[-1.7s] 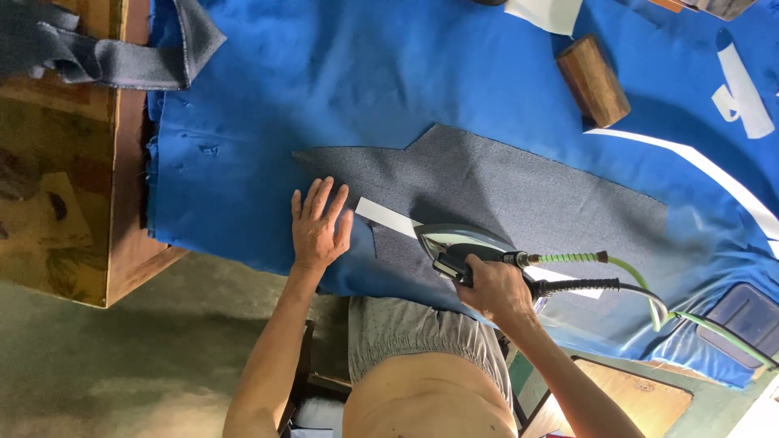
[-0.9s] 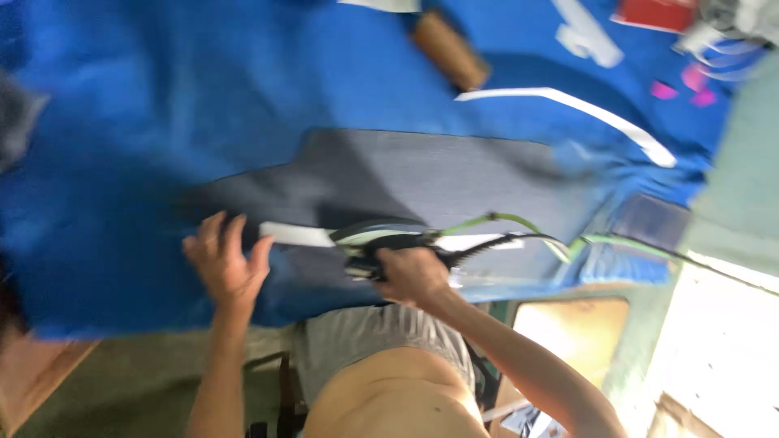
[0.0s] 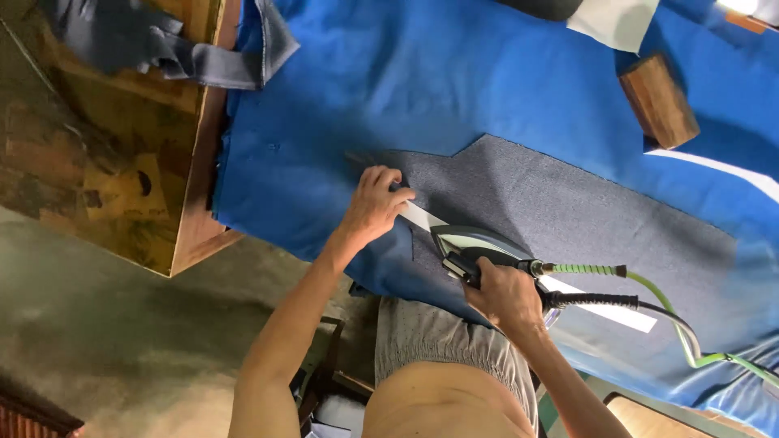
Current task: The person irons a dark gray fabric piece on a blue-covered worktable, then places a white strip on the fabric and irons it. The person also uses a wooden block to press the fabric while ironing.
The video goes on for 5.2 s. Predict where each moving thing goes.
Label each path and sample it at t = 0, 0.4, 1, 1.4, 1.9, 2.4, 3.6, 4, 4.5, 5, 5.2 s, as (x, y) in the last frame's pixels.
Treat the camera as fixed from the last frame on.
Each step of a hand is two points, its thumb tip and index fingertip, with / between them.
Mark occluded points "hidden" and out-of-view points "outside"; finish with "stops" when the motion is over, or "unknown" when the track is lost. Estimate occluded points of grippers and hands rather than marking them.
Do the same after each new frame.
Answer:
steam iron with black handle: (489, 260) (487, 261) (486, 260) (485, 261) (485, 259) (486, 260) (465, 249) (455, 242) (437, 234) stops
left hand: (406, 201)/(409, 197) (398, 190)/(385, 171) (381, 186)/(369, 195) (382, 198)/(371, 193) (412, 238)/(415, 225) (396, 234)/(404, 220) (384, 222)/(400, 214) (380, 213)/(399, 207) (394, 139)/(412, 128) (617, 138)/(676, 112) (634, 133)/(706, 109)
right hand: (463, 293)/(483, 281) (463, 294)/(482, 282) (464, 292)/(480, 280) (467, 292)/(480, 281) (468, 292)/(478, 281) (467, 295)/(479, 285) (446, 283)/(456, 272) (430, 277)/(446, 263) (405, 250)/(422, 247) (406, 238)/(415, 238) (406, 234)/(415, 237)

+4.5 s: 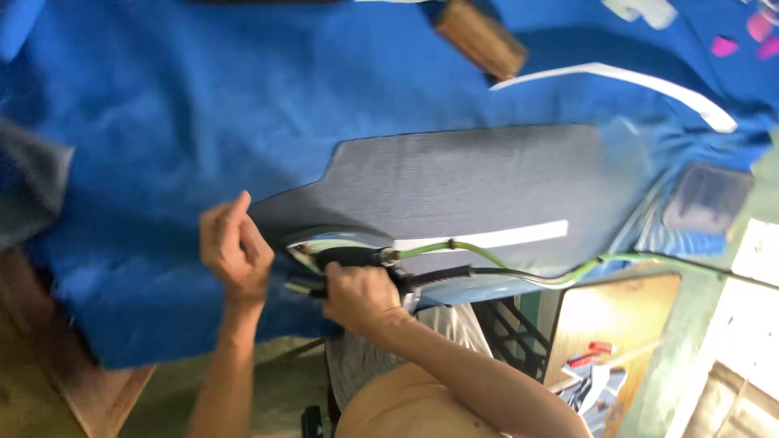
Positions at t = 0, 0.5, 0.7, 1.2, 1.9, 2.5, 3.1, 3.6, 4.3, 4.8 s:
steam iron with black handle: (346, 264) (346, 258) (350, 259) (335, 260) (310, 278) (301, 310) (312, 282) (313, 273) (315, 276) (312, 280)
wooden block: (481, 39) (481, 39) (479, 41) (310, 104) (156, 316) (161, 315) (154, 319) (155, 319) (163, 321) (156, 323)
left hand: (238, 212)/(251, 193) (458, 91)/(494, 47) (472, 74)/(519, 28) (334, 132)/(338, 78) (177, 298)/(117, 298) (178, 292)/(125, 299) (173, 293)/(123, 300) (173, 292)/(124, 302) (180, 290)/(130, 300) (170, 297)/(129, 292)
right hand: (324, 297)/(338, 286) (317, 288)/(327, 280) (315, 286)/(326, 280) (321, 290)/(323, 279) (292, 303)/(318, 288) (279, 292)/(275, 277) (284, 311)/(307, 275) (296, 292)/(311, 271) (296, 296)/(314, 277) (291, 293)/(322, 284)

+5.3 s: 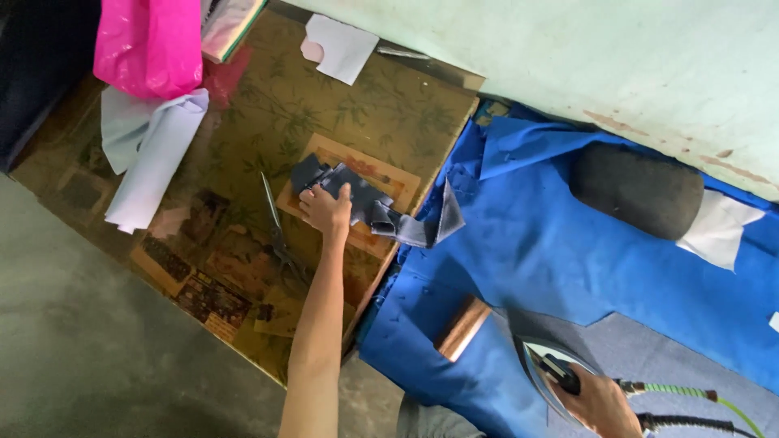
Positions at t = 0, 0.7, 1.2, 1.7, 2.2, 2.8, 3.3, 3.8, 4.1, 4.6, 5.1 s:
long gray fabric strip: (372, 207) (350, 174) (355, 63) (299, 195) (342, 245) (335, 247) (335, 246) (333, 247) (336, 233) stops
left hand: (344, 185)/(320, 190) (332, 76)/(338, 92) outside (114, 179)/(124, 183) (169, 289)/(177, 284) (169, 299)/(166, 300) (189, 279)/(190, 285) (181, 303)/(170, 301) (421, 309)/(424, 293) (493, 322)/(481, 293) (494, 321)/(481, 295)
right hand: (549, 380)/(567, 387) (546, 385)/(563, 391) (540, 382)/(563, 397) (543, 382)/(564, 392) (548, 372)/(565, 371) (558, 371)/(574, 377) (555, 381)/(576, 383) (555, 377)/(576, 381) (550, 392)/(570, 385) stops

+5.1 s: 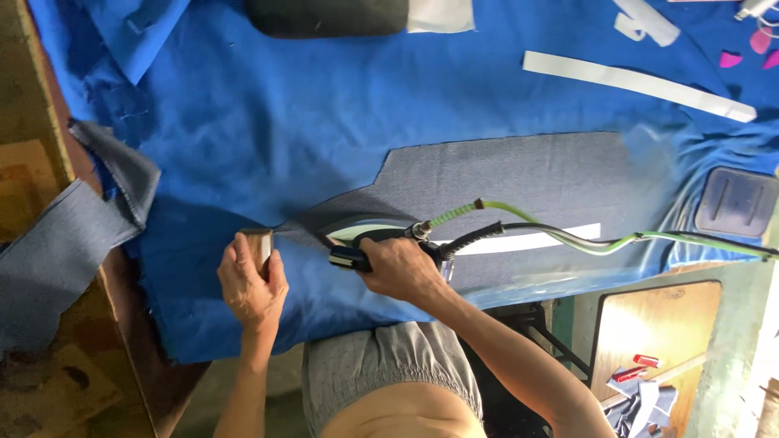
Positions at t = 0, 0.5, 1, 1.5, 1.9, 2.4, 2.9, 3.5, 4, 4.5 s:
steam iron with black handle: (381, 246) (382, 248) (378, 249) (363, 251) (356, 260) (367, 265) (370, 267) (371, 269) (370, 272) (373, 257)
wooden block: (253, 262) (253, 259) (253, 261) (246, 261) (245, 266) (249, 278) (249, 278) (249, 278) (249, 278) (254, 267)
left hand: (275, 251)/(239, 237) (274, 250)/(239, 236) (272, 250)/(235, 238) (265, 252)/(231, 238) (264, 257)/(231, 240) (308, 282)/(292, 266) (394, 281)/(380, 267) (392, 279)/(381, 267) (376, 288)/(359, 273) (272, 254)/(231, 243)
right hand: (361, 271)/(374, 263) (359, 271)/(372, 262) (357, 272)/(369, 259) (357, 259)/(342, 242) (358, 249)/(340, 243) (357, 255)/(344, 249) (356, 260)/(334, 251) (347, 266)/(332, 259) (347, 263)/(342, 257) (343, 276)/(369, 264)

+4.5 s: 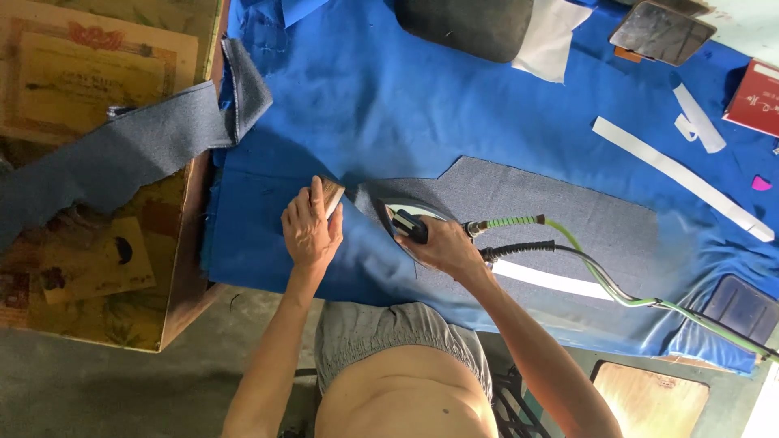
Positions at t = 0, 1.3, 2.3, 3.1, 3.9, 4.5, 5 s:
wooden block: (319, 209) (290, 192) (286, 194) (286, 193) (286, 194) (285, 186) (292, 189)
left hand: (340, 203)/(314, 178) (311, 184)/(285, 163) (304, 187)/(276, 165) (304, 187)/(276, 165) (304, 185)/(276, 164) (302, 180)/(274, 159) (312, 182)/(284, 162)
right hand: (398, 241)/(421, 240) (407, 237)/(420, 242) (402, 245)/(417, 243) (404, 245)/(419, 242) (407, 252)/(423, 248) (414, 260)/(432, 255) (405, 253)/(421, 248)

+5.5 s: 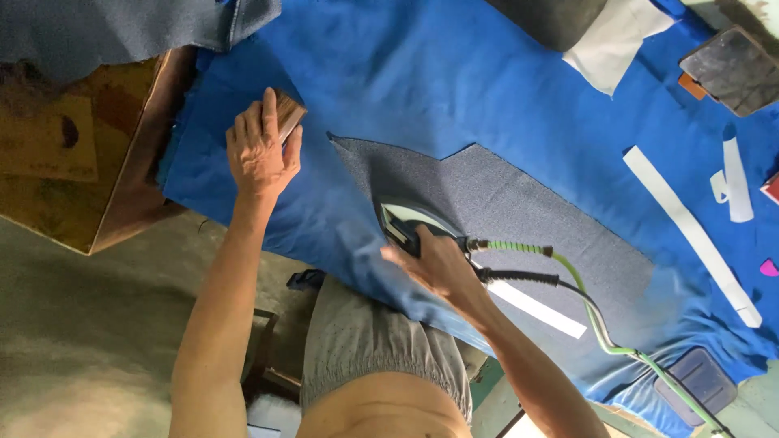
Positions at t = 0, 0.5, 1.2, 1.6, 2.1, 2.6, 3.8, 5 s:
steam iron with black handle: (426, 238) (396, 198) (424, 241) (396, 217) (395, 223) (394, 232) (416, 243) (396, 236)
wooden block: (275, 125) (273, 125) (275, 132) (271, 135) (268, 138) (271, 153) (276, 152) (269, 181)
left hand: (298, 125)/(268, 91) (298, 125)/(267, 92) (295, 129)/(269, 99) (296, 130)/(266, 99) (301, 135)/(266, 98) (306, 144)/(273, 109) (310, 147)/(282, 111) (411, 247)/(400, 226)
right hand: (380, 259)/(412, 256) (351, 199)/(381, 210) (382, 248)/(415, 260) (357, 220)/(390, 233) (356, 223)/(389, 235) (359, 225)/(389, 234) (383, 260)/(414, 260) (399, 215)/(375, 209)

